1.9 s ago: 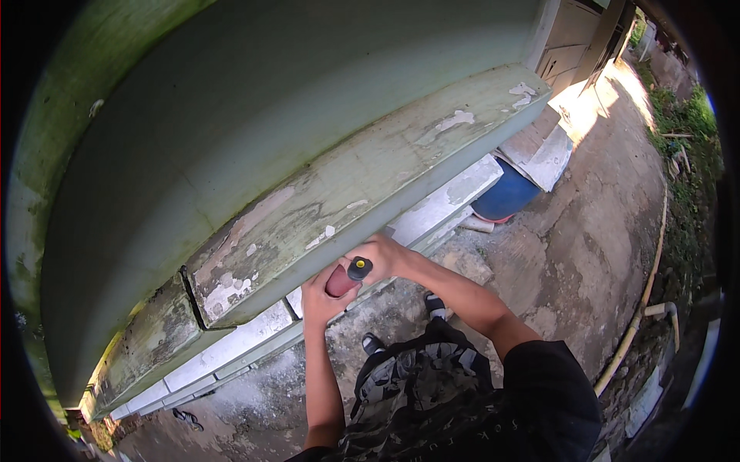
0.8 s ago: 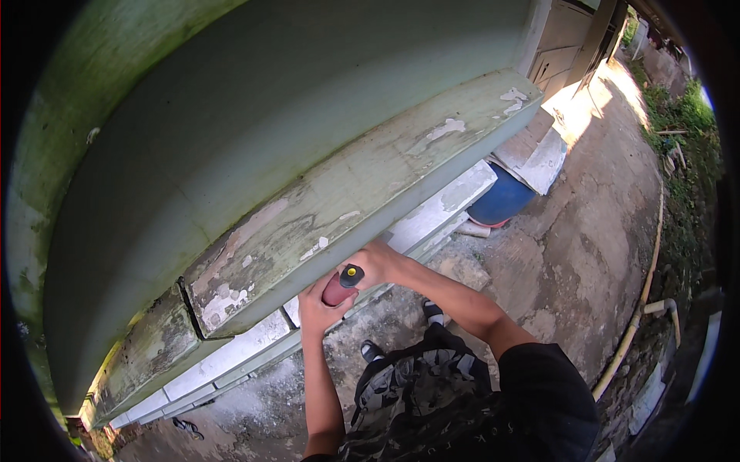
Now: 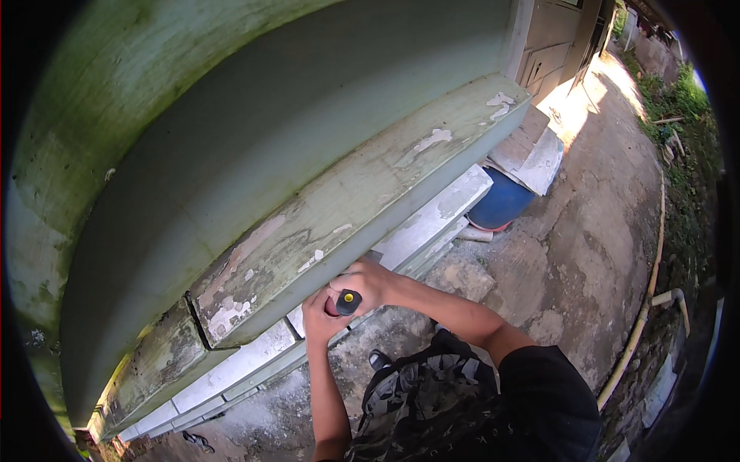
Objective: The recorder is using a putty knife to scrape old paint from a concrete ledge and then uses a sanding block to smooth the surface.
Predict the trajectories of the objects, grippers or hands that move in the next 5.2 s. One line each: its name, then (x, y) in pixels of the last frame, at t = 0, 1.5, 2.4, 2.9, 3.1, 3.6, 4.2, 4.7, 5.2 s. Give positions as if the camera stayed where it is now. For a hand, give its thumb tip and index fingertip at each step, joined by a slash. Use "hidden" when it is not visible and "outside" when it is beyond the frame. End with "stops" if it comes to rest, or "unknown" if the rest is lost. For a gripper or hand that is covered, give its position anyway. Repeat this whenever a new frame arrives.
putty knife with black and yellow handle: (354, 291) (366, 269) (416, 254) (423, 269) (423, 250) (419, 276) (417, 261) (424, 247) (414, 252)
rolled reddish-brown sandpaper: (332, 305) (344, 297) stops
right hand: (339, 295)/(344, 285) (350, 277)/(352, 272) (398, 268)/(406, 262) (407, 284)/(407, 275) (410, 271)/(405, 258) (406, 300)/(402, 288) (405, 279)/(401, 268) (408, 265)/(405, 254) (400, 272)/(396, 258)

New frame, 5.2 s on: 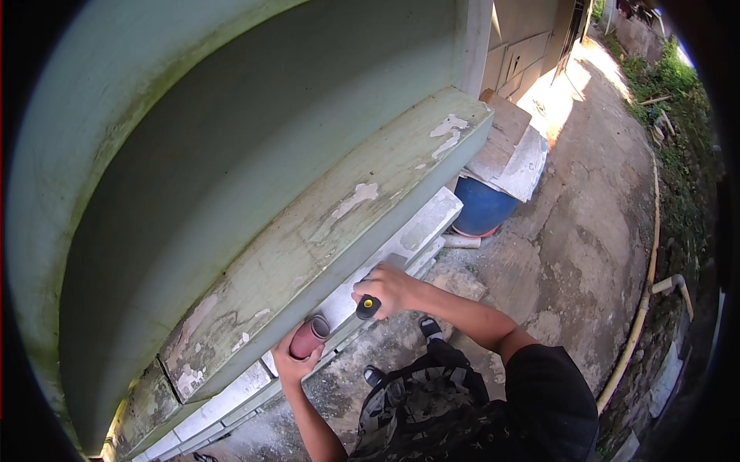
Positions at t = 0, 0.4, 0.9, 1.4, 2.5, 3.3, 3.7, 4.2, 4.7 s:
putty knife with black and yellow handle: (377, 290) (378, 304) (379, 286) (381, 282) (382, 292) (380, 291) (391, 277) (392, 294) (397, 286)
right hand: (365, 311)/(358, 299) (367, 318)/(355, 308) (365, 304)/(358, 293) (369, 300)/(362, 290) (371, 317)/(364, 306) (367, 307)/(368, 301) (381, 300)/(373, 289) (380, 314)/(371, 304) (375, 296)/(390, 294)

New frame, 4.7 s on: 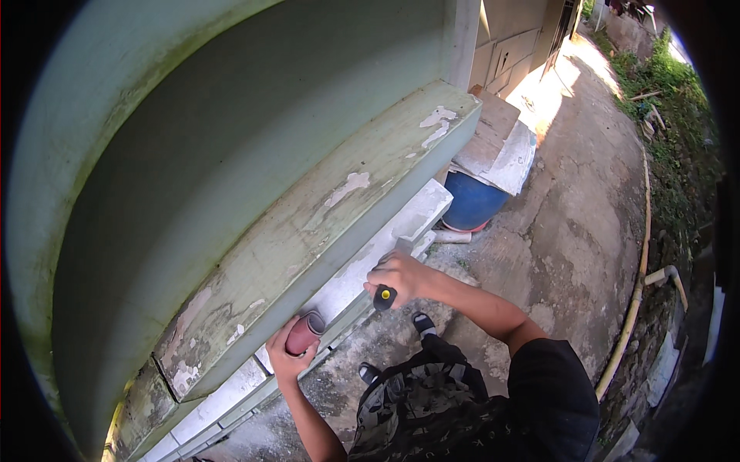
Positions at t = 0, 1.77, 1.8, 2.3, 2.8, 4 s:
putty knife with black and yellow handle: (391, 278) (386, 284) (386, 273) (381, 289) (373, 282) (364, 256)
left hand: (317, 344)/(296, 321) (296, 341)/(273, 324) (294, 341)/(272, 324) (291, 342)/(274, 328) (302, 336)/(286, 320) (299, 333)/(286, 318)
right hand: (368, 289)/(383, 287) (377, 291)/(377, 284) (378, 291)/(376, 284) (364, 305)/(371, 300) (366, 302)/(354, 293) (347, 273)/(339, 264)

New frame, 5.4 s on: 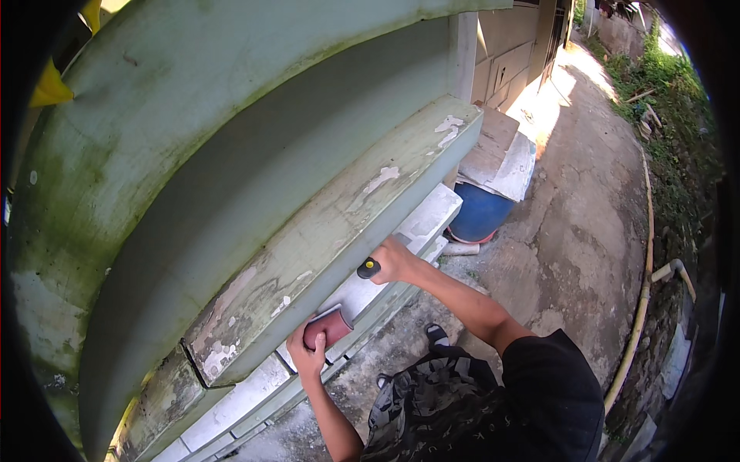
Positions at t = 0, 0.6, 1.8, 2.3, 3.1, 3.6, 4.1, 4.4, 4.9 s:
putty knife with black and yellow handle: (378, 259) (380, 257) (387, 271) (393, 271) (404, 252) (400, 250) (406, 243) (395, 253) (397, 253)
right hand: (365, 266)/(358, 263) (365, 265)/(359, 261) (377, 276)/(370, 271) (384, 271)/(377, 264) (385, 264)/(387, 261) (382, 269)/(379, 264) (390, 256)/(395, 254) (384, 267)/(378, 261) (384, 266)/(378, 261)

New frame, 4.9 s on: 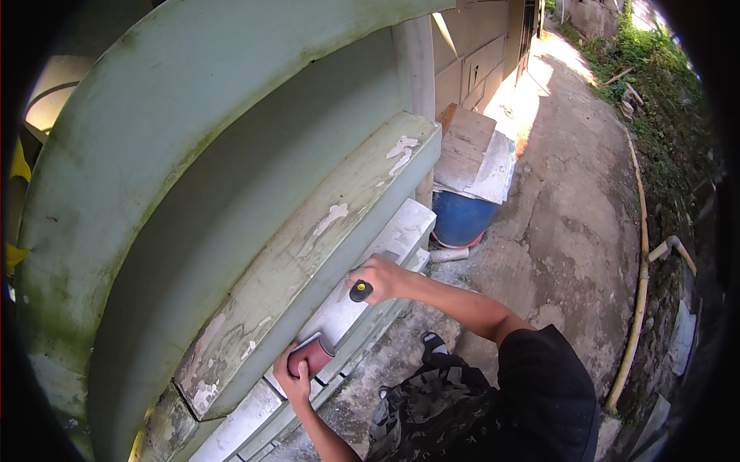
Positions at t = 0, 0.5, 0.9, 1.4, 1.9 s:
putty knife with black and yellow handle: (371, 278) (366, 286) (374, 274) (377, 277) (371, 294)
right hand: (359, 292)/(353, 288) (355, 297)/(348, 293) (366, 291)/(357, 285) (369, 292)/(360, 284) (361, 306)/(354, 303)

